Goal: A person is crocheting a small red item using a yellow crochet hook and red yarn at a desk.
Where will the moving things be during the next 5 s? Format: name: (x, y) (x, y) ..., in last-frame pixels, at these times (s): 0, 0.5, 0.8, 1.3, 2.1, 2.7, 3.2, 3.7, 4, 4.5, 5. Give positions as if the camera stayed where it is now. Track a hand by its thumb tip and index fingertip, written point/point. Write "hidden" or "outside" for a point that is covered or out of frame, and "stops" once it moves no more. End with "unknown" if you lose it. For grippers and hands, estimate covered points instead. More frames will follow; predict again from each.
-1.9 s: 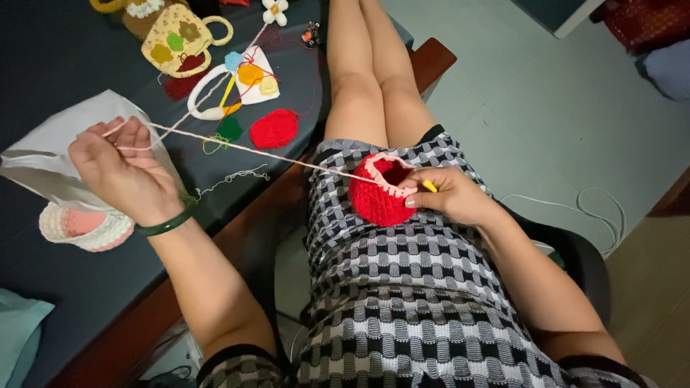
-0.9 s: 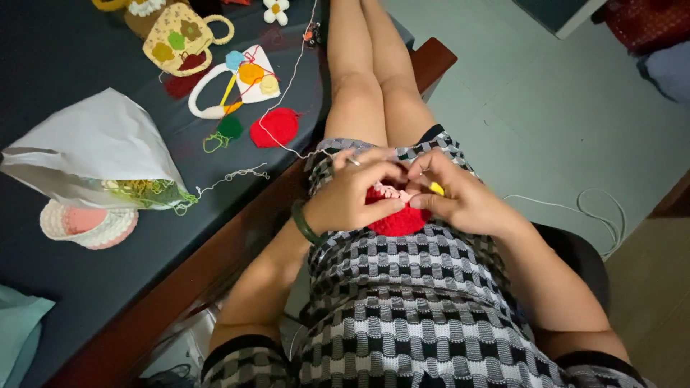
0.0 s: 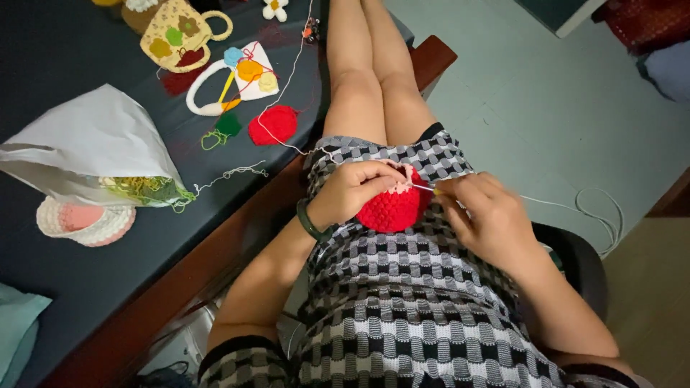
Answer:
red crochet pouch with pink trim: (392, 200) (394, 202) (394, 202) (390, 204) (394, 205) (396, 204) (393, 196) (390, 197) (384, 175) (390, 195) (391, 197)
yellow crochet hook: (437, 192) (435, 195) (434, 195) (420, 186) (418, 190) (421, 189) (422, 193) hidden hidden hidden hidden
left hand: (395, 182)/(404, 178) (399, 182)/(407, 182) (401, 183)/(409, 183) (392, 182)/(396, 156) (402, 201)/(409, 169) (408, 201)/(417, 160) (399, 198)/(413, 168) (394, 197)/(411, 172) (396, 183)/(400, 163) (388, 185)/(392, 162) (394, 193)/(401, 173)
right hand: (442, 200)/(442, 195) (440, 203)/(436, 198) (438, 204)/(435, 197) (422, 192)/(405, 178) (425, 195)/(404, 184) (423, 194)/(408, 181) (436, 198)/(413, 188) (437, 206)/(418, 193) (420, 190)/(406, 176) (429, 192)/(410, 177) (419, 198)/(404, 185)

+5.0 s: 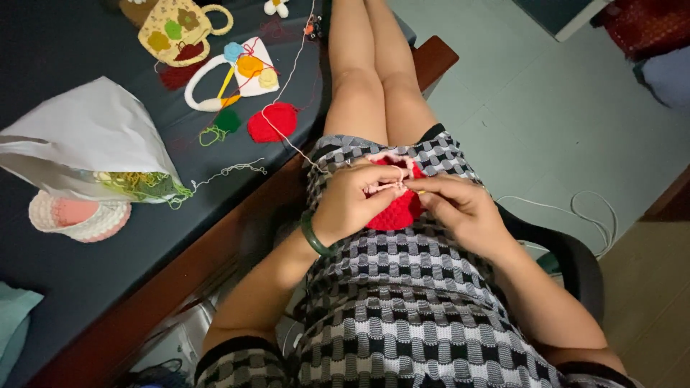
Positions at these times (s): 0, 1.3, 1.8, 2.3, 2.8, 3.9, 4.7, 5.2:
red crochet pouch with pink trim: (394, 197) (402, 212) (405, 213) (407, 214) (407, 214) (396, 205) (401, 206) (399, 211)
yellow crochet hook: hidden (420, 200) (425, 206) (427, 210) (433, 213) hidden hidden hidden
light pink yarn strand: (298, 150) (308, 148) (311, 150) (314, 148) (314, 147) (308, 148) (315, 138) (310, 145)
left hand: (397, 193)/(404, 173) (408, 212)/(421, 172) (403, 224)/(423, 188) (402, 227)/(426, 190) (401, 224)/(427, 190) (400, 201)/(420, 175) (409, 201)/(407, 160) (403, 203)/(412, 178)
right hand: (422, 199)/(406, 185) (439, 205)/(426, 201) (445, 211)/(434, 210) (448, 216)/(433, 214) (448, 214)/(432, 213) (453, 216)/(422, 201) (441, 203)/(419, 186) (431, 208)/(415, 193)

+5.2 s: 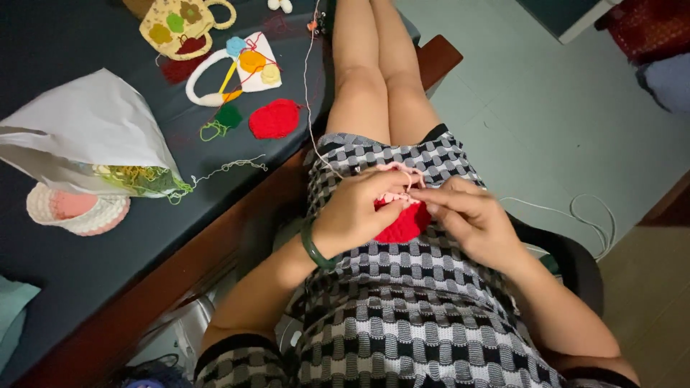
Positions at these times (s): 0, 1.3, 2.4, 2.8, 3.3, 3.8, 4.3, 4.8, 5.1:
red crochet pouch with pink trim: (402, 210) (406, 219) (406, 218) (406, 220) (401, 215) (396, 211) (396, 183) (400, 179) (397, 207)
left hand: (406, 202)/(416, 178) (407, 222)/(430, 182) (407, 227)/(439, 190) (403, 226)/(433, 192) (410, 204)/(430, 166) (396, 200)/(418, 172) (402, 182)/(413, 153) (410, 189)/(402, 147) (406, 197)/(414, 162)
right hand: (434, 208)/(418, 192) (449, 215)/(435, 211) (458, 224)/(442, 219) (445, 218)/(430, 213) (439, 211)/(422, 196) (450, 216)/(424, 204) (431, 202)/(416, 194) (433, 193)/(417, 178) (445, 202)/(423, 190)

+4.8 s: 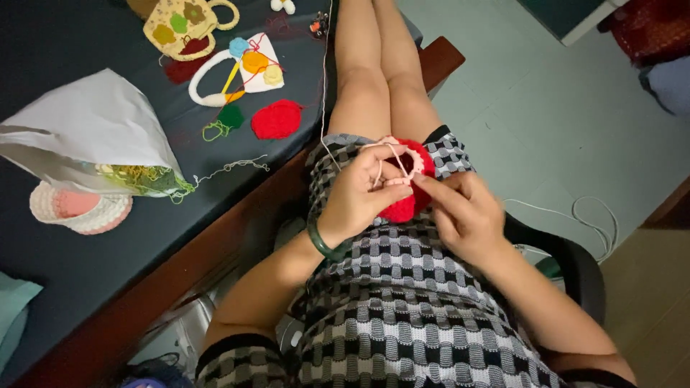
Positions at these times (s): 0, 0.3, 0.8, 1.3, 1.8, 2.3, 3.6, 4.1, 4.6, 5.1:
red crochet pouch with pink trim: (402, 180) (400, 209) (394, 184) (403, 215) (402, 220) (407, 220) (403, 220) (399, 195) (384, 177) (380, 178)
yellow crochet hook: hidden hidden (423, 216) (426, 211) (430, 206) (433, 219) (431, 209) (428, 182) (433, 167) (430, 150)
left hand: (412, 190)/(405, 149) (409, 198)/(417, 164) (411, 191)/(413, 158) (413, 208)/(415, 165) (407, 217)/(424, 176) (403, 230)/(437, 194) (392, 220)/(428, 192) (403, 191)/(413, 173) (387, 162)/(391, 162) (384, 155)/(384, 160)
right hand: (436, 195)/(420, 179) (447, 204)/(425, 191) (423, 197)/(420, 187) (433, 213)/(425, 204) (448, 213)/(437, 209) (456, 223)/(444, 220) (451, 212)/(441, 212) (439, 186)/(430, 179) (465, 133)/(443, 125) (392, 175)/(393, 165)

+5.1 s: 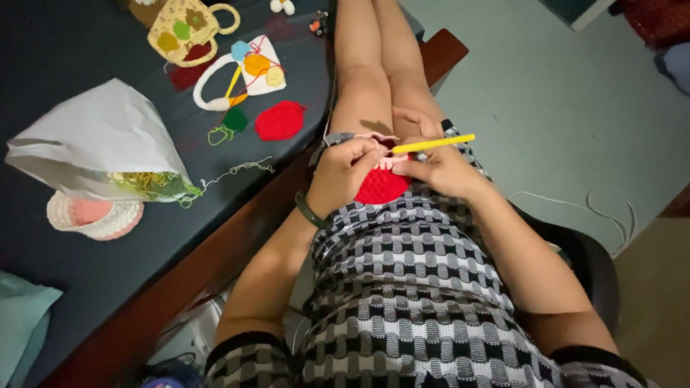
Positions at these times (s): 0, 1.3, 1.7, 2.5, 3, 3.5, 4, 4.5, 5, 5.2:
red crochet pouch with pink trim: (382, 174) (393, 189) (394, 191) (396, 193) (395, 191) (393, 169) (401, 178) (399, 188) (407, 177) (401, 206)
yellow crochet hook: (431, 143) (417, 169) (416, 175) (420, 184) (419, 182) (419, 180) (421, 185) (423, 191) (430, 191) (428, 193)
left hand: (384, 151)/(384, 156) (400, 169)/(405, 161) (401, 189)/(409, 147) (394, 182)/(411, 142) (395, 185)/(414, 143) (402, 176)/(398, 138) (404, 185)/(390, 130) (400, 186)/(408, 144) (416, 197)/(407, 135) (412, 199)/(409, 146)
right hand: (393, 171)/(394, 160) (415, 177)/(412, 163) (419, 179)/(405, 165) (425, 189)/(404, 179) (444, 196)/(414, 182) (422, 185)/(411, 170) (437, 185)/(416, 172) (427, 196)/(411, 183) (429, 199)/(437, 182) (435, 206)/(425, 195)

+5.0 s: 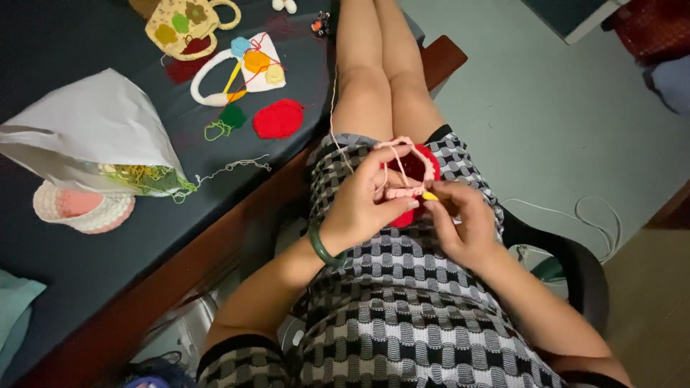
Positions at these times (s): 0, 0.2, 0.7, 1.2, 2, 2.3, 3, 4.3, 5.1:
red crochet pouch with pink trim: (408, 181) (401, 210) (397, 217) (393, 214) (393, 214) (393, 214) (392, 196) (400, 187) (402, 166)
yellow crochet hook: (429, 196) (428, 198) (423, 204) (427, 215) (427, 215) (439, 218) (424, 199) hidden hidden
light pink yarn strand: (332, 129) (329, 128) (333, 129) (334, 130) (335, 129) (336, 128) (341, 99) (336, 128) (335, 128)
left hand: (416, 202)/(410, 139) (413, 203)/(411, 150) (400, 218)/(423, 158) (397, 227)/(435, 179) (398, 226)/(435, 176) (398, 221)/(436, 177) (379, 173)/(362, 162) (401, 193)/(400, 187) (407, 181)/(396, 177)
right hand: (428, 204)/(436, 187) (434, 211)/(425, 200) (446, 209)/(431, 204) (451, 220)/(436, 217) (448, 222)/(434, 216) (447, 220)/(433, 212) (429, 202)/(408, 192) (446, 200)/(421, 188) (445, 201)/(424, 185)

